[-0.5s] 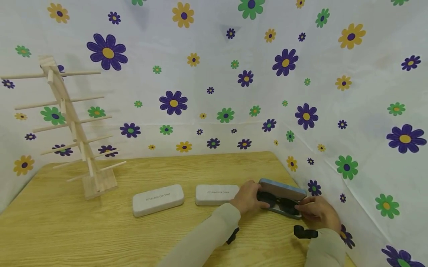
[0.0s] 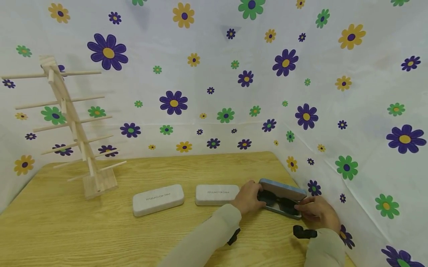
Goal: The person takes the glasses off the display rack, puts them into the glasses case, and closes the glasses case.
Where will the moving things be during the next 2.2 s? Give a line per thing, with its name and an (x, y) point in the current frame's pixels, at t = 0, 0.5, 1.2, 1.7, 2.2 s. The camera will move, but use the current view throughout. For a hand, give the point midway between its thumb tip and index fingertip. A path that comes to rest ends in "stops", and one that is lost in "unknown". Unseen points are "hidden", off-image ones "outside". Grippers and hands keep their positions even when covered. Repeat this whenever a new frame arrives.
left hand: (263, 196) (263, 194) (260, 177) (264, 178) (264, 183)
right hand: (296, 204) (295, 203) (300, 189) (300, 188) (298, 191)

